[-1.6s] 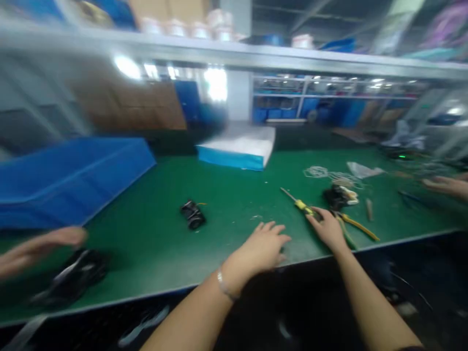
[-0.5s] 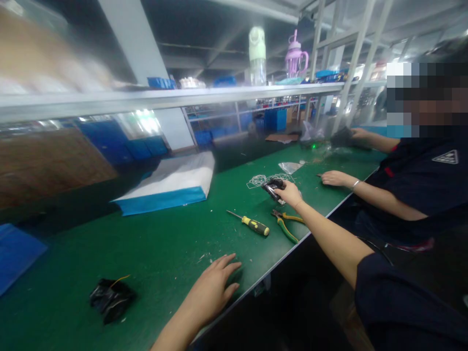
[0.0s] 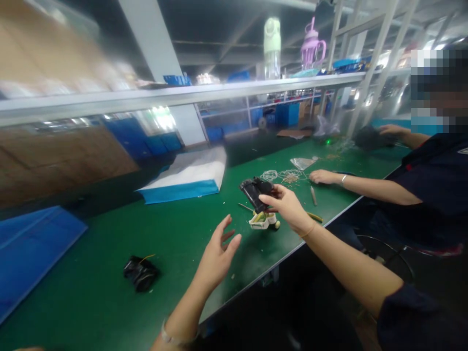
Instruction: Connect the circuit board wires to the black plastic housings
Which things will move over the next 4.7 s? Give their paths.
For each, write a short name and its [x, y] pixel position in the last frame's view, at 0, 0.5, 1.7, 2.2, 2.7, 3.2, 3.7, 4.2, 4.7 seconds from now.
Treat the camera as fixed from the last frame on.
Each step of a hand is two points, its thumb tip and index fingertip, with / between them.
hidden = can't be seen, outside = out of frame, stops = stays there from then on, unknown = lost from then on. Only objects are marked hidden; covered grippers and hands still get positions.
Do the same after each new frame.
black plastic housing: [257, 192] [220, 241] [215, 247] [211, 252] [216, 255] stops
circuit board in white casing with wires: [263, 221] [245, 241] [261, 246] [251, 242] [251, 246] stops
green and yellow cutting pliers: [313, 216] [313, 216] [313, 216] [313, 216] [313, 216] [294, 223] [249, 289] [247, 289] [248, 280]
left hand: [238, 236]/[228, 217] [225, 236]/[209, 226] [231, 256]/[207, 235] [228, 255]/[202, 242] [230, 264]/[211, 240] [230, 268]/[211, 243] [230, 271]/[211, 244] [232, 276]/[215, 244] [233, 276]/[216, 243]
right hand: [263, 196]/[265, 190] [242, 247]/[242, 227] [260, 253]/[261, 236] [263, 250]/[260, 240] [274, 220]/[281, 207] [293, 227]/[296, 217] [249, 293]/[242, 295] [246, 293]/[238, 296] [250, 284]/[241, 282]

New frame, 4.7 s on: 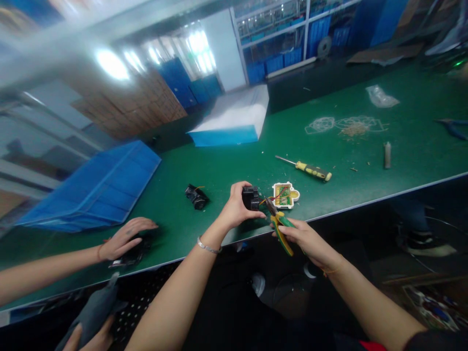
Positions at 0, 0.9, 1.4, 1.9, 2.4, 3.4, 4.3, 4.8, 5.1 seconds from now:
black plastic housing: [252, 198] [254, 198] [253, 198] [254, 200] [255, 200] [243, 195] [231, 189] [241, 194] [247, 194]
circuit board in white casing with wires: [284, 196] [284, 196] [284, 196] [284, 196] [284, 196] [284, 196] [311, 203] [304, 193] [296, 194]
green and yellow cutting pliers: [281, 224] [280, 218] [282, 220] [282, 219] [280, 218] [343, 172] [352, 177] stops
left hand: [264, 216]/[251, 186] [265, 215]/[254, 187] [265, 215]/[254, 187] [265, 216]/[255, 187] [265, 218]/[256, 188] [256, 211]/[244, 185] [234, 196]/[226, 176] [244, 204]/[239, 180] [249, 202]/[248, 177]
right hand: [280, 226]/[271, 222] [278, 225]/[274, 214] [279, 225]/[277, 211] [278, 224]/[273, 215] [277, 223]/[276, 209] [336, 181]/[350, 163] [311, 214]/[301, 195] [300, 205]/[296, 186] [272, 215]/[262, 198]

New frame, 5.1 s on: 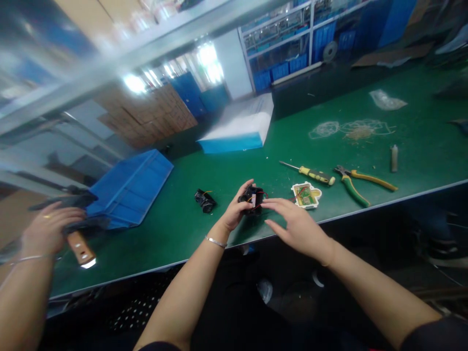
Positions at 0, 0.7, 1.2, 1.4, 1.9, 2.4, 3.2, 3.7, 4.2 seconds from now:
black plastic housing: [252, 198] [261, 202] [266, 201] [260, 197] [264, 201] [264, 201] [264, 200] [262, 189] [262, 192]
left hand: [254, 205]/[253, 182] [265, 204]/[271, 194] [269, 201]/[271, 192] [264, 194]/[258, 185] [265, 200]/[270, 195] [270, 201]/[266, 194] [268, 190]/[265, 190] [264, 191]/[261, 185] [265, 192]/[262, 187]
right hand: [275, 218]/[265, 202] [260, 214]/[267, 224] [266, 212]/[276, 224] [260, 210]/[265, 215] [260, 213]/[263, 214] [260, 214]/[266, 222] [267, 215]/[271, 226] [267, 204]/[268, 200] [266, 196]/[272, 208]

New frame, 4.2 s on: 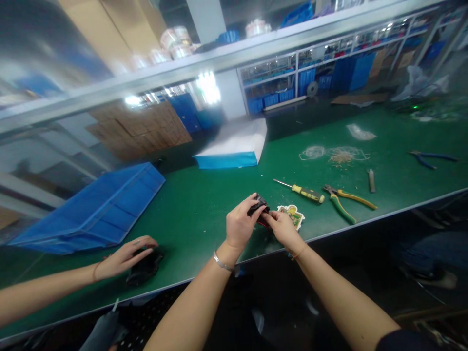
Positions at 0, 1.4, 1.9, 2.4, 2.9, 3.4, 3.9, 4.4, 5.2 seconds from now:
black plastic housing: [259, 209] [254, 209] [256, 208] [257, 210] [259, 210] [259, 207] [261, 210] [261, 208] [264, 218]
left hand: [263, 208]/[259, 203] [252, 208]/[256, 202] [258, 204]/[255, 201] [260, 206]/[255, 204] [265, 208]/[257, 204] [266, 204]/[258, 203] [269, 209]/[263, 204] [270, 206]/[260, 204] [270, 233]/[271, 206]
right hand: [263, 212]/[268, 225] [258, 221]/[265, 225] [267, 227]/[275, 230] [269, 233]/[279, 239] [267, 227]/[274, 240] [271, 230]/[276, 245] [284, 219]/[284, 235] [273, 230]/[279, 246] [286, 195]/[286, 208]

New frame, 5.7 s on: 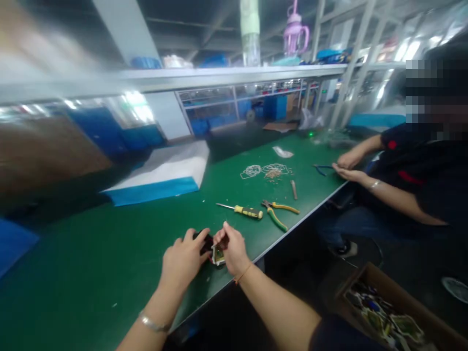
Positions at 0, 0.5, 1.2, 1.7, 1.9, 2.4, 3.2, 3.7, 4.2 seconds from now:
circuit board in white casing with wires: [219, 254] [232, 247] [234, 256] [234, 256] [234, 256] [224, 259] [225, 258] [221, 260] [221, 259]
left hand: [206, 251]/[209, 233] [203, 244]/[210, 236] [202, 241]/[213, 230] [210, 242]/[215, 229] [210, 242]/[215, 229] [211, 257]/[207, 226] [202, 253]/[199, 229] [202, 248]/[194, 225] [218, 249]/[220, 230]
right hand: [227, 224]/[224, 239] [223, 222]/[219, 236] [207, 240]/[204, 260] [207, 243]/[206, 262] [208, 243]/[209, 262] [233, 221]/[232, 234] [234, 224]/[233, 235] [228, 228]/[229, 240] [231, 225]/[231, 237]

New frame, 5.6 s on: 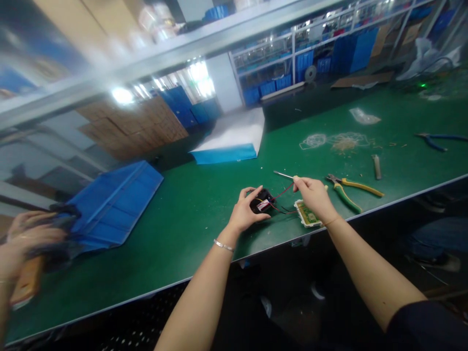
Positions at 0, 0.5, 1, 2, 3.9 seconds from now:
black plastic housing: [262, 202] [265, 207] [265, 207] [270, 207] [253, 194]
left hand: [268, 217]/[263, 189] [264, 221]/[264, 200] [262, 216]/[266, 199] [268, 220]/[272, 210] [258, 196]/[250, 182]
right hand: [295, 178]/[296, 193] [296, 187]/[295, 182] [279, 221]/[276, 208] [272, 213]/[281, 227] [287, 219]/[297, 236]

